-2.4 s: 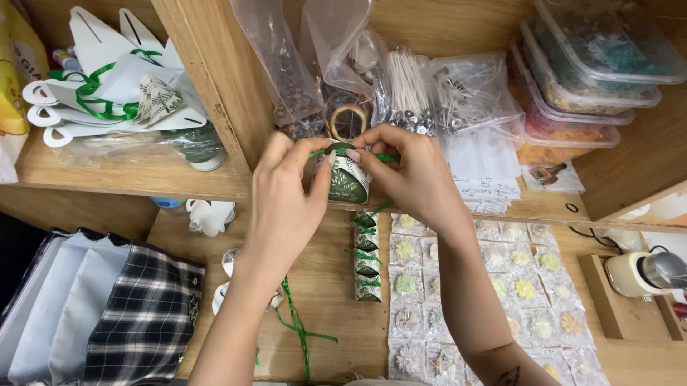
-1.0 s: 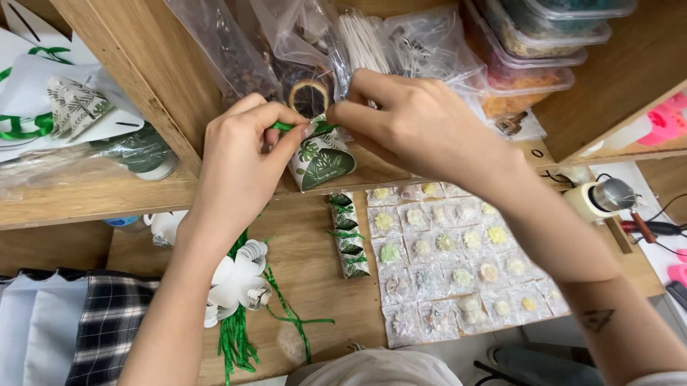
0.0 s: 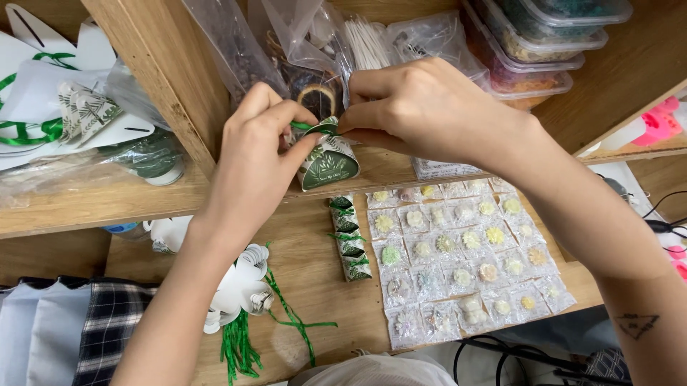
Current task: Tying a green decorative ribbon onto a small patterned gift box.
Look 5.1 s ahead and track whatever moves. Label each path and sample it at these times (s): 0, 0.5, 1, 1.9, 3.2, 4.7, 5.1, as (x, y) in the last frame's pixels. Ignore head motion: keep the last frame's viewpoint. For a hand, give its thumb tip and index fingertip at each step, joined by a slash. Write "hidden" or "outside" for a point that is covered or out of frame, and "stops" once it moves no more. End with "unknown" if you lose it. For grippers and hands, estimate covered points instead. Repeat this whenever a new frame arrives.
small leaf-patterned gift box: (328, 159) (325, 160) (329, 157) (328, 157) (338, 163) (323, 173) (327, 169)
green satin ribbon: (318, 128) (311, 130) (314, 128) (320, 123) (335, 109) (329, 162) (335, 160)
left hand: (315, 140)/(310, 122) (317, 146)/(308, 119) (315, 140)/(311, 129) (316, 138)/(300, 117) (319, 134)/(320, 130) (313, 138)/(315, 138) (311, 137)/(312, 131)
right hand: (363, 142)/(349, 122) (354, 149)/(340, 132) (329, 112)/(324, 103) (328, 121)/(324, 111) (425, 111)/(373, 120) (341, 158)/(319, 157) (341, 160)/(336, 140)

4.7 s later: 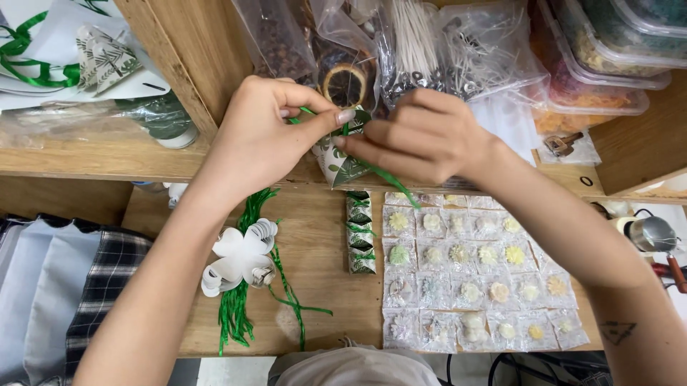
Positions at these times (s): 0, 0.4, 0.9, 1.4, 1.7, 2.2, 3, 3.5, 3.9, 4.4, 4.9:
small leaf-patterned gift box: (343, 155) (348, 152) (348, 148) (358, 155) (357, 154) (357, 152) (362, 153) stops
green satin ribbon: (352, 145) (358, 144) (354, 138) (378, 115) (370, 113) (353, 111) (369, 112) (389, 124) (392, 135) (361, 152) (365, 148)
left hand: (339, 116)/(341, 116) (337, 114)/(339, 108) (340, 115)/(340, 110) (350, 144)/(345, 117) (344, 134)/(342, 114) (345, 131)/(344, 115) (355, 120)/(352, 110) (352, 119)/(352, 117) stops
right hand: (366, 142)/(342, 138) (365, 144)/(363, 122) (360, 157)/(356, 149) (389, 105)/(383, 96) (366, 97)/(362, 84) (359, 100)/(356, 84) (368, 93)/(370, 80) (590, 93)/(508, 98) (532, 107)/(430, 115) (521, 216)/(417, 199) (399, 191)/(374, 173)

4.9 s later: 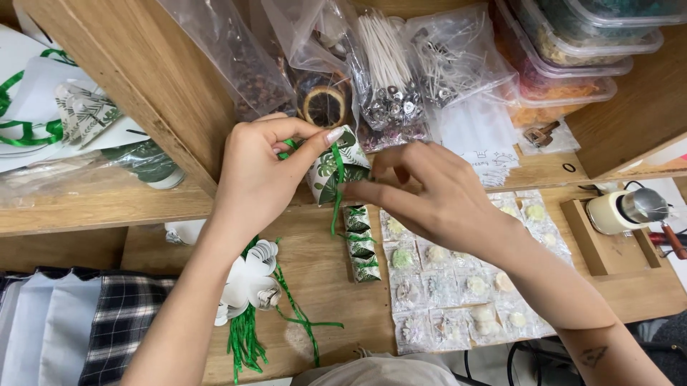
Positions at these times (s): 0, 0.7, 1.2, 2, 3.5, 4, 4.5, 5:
small leaf-patterned gift box: (339, 170) (325, 170) (332, 176) (333, 175) (332, 173) (334, 176) (333, 173) (326, 173)
green satin ribbon: (338, 164) (326, 171) (359, 152) (346, 124) (350, 122) (352, 130) (334, 180) (332, 167)
left hand: (326, 139)/(326, 136) (323, 140)/(323, 139) (321, 144)/(321, 140) (324, 154)/(323, 140) (319, 139)/(317, 133) stops
right hand: (375, 202)/(347, 189) (344, 186)/(313, 179) (361, 146)/(352, 135) (350, 113)/(347, 100) (509, 63)/(534, 40) (437, 142)/(384, 147) (416, 316)/(356, 254) (357, 185)/(344, 167)

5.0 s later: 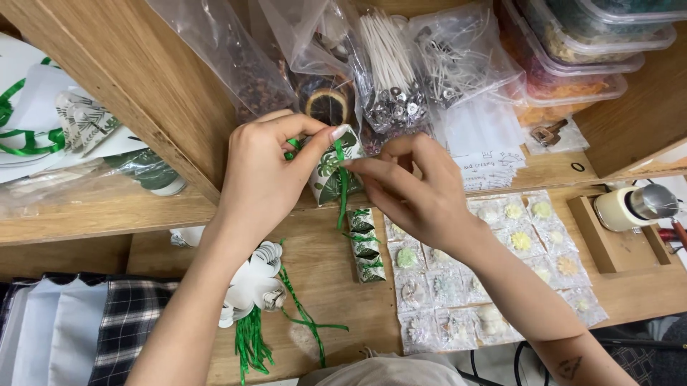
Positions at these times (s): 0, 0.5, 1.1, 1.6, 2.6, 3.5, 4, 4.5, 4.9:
green satin ribbon: (342, 164) (334, 161) (380, 126) (359, 114) (344, 132) (354, 100) (355, 101) (345, 162) (338, 159)
left hand: (329, 135)/(327, 129) (330, 134)/(328, 131) (330, 135)/(328, 131) (332, 150)/(332, 133) (335, 144)/(333, 122) (329, 135)/(329, 130) stops
right hand: (368, 182)/(355, 164) (346, 174)/(327, 170) (372, 125)/(372, 117) (366, 102)/(367, 93) (338, 123)/(337, 106) (497, 144)/(428, 130) (468, 144)/(400, 139) (475, 195)/(415, 183) (378, 195)/(372, 180)

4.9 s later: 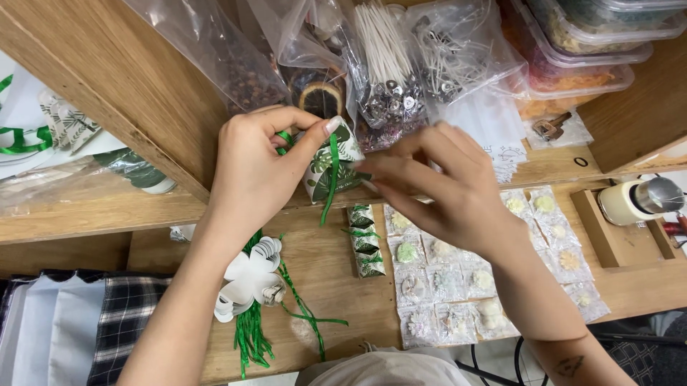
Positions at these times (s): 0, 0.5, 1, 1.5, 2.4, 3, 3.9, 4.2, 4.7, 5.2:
green satin ribbon: (334, 155) (332, 152) (381, 127) (351, 109) (346, 118) (347, 121) (353, 113) (351, 119) (353, 121) (346, 122)
left hand: (326, 128)/(322, 125) (328, 128)/(326, 125) (328, 129)/(326, 125) (330, 142)/(327, 130) (337, 136)/(334, 123) (338, 131)/(331, 124) (330, 121)/(321, 112) (333, 125)/(319, 124) stops
right hand: (375, 192)/(368, 178) (348, 168)/(328, 159) (377, 125)/(378, 111) (358, 101)/(358, 84) (337, 120)/(341, 100) (336, 122)/(339, 101) (399, 104)/(429, 52) (515, 83)/(421, 104) (495, 90)/(407, 111) (372, 274)/(361, 178)

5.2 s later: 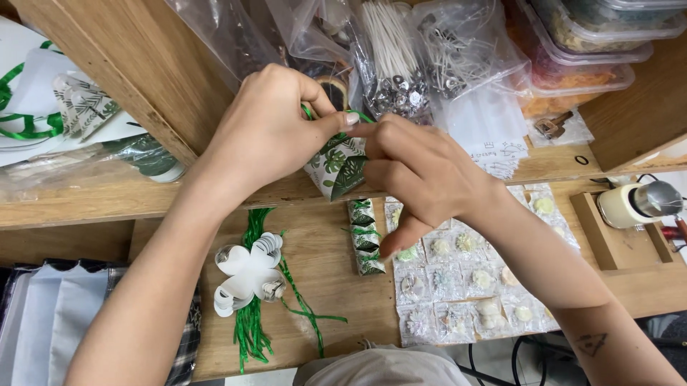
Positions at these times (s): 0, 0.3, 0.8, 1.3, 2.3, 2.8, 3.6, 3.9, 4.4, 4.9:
green satin ribbon: (356, 114) (355, 114) (356, 112) (366, 118) (362, 117) (364, 153) (359, 149) (349, 131) (338, 119) (346, 130)
left hand: (343, 119)/(333, 121) (346, 117)/(337, 119) (341, 116)/(337, 118) (350, 117)/(333, 120) (346, 116)/(336, 119) (355, 120)/(340, 121) (359, 122)/(346, 115) (354, 102)/(340, 95) (330, 99)/(339, 70) (311, 78)/(304, 66)
right hand: (380, 263)/(371, 168) (359, 259)/(359, 169) (385, 239)/(386, 162) (412, 230)/(396, 146) (395, 242)/(378, 157) (362, 200)/(405, 156) (371, 175)/(388, 166) (371, 156)/(379, 145) (356, 147)/(367, 131) (353, 118)/(357, 114)

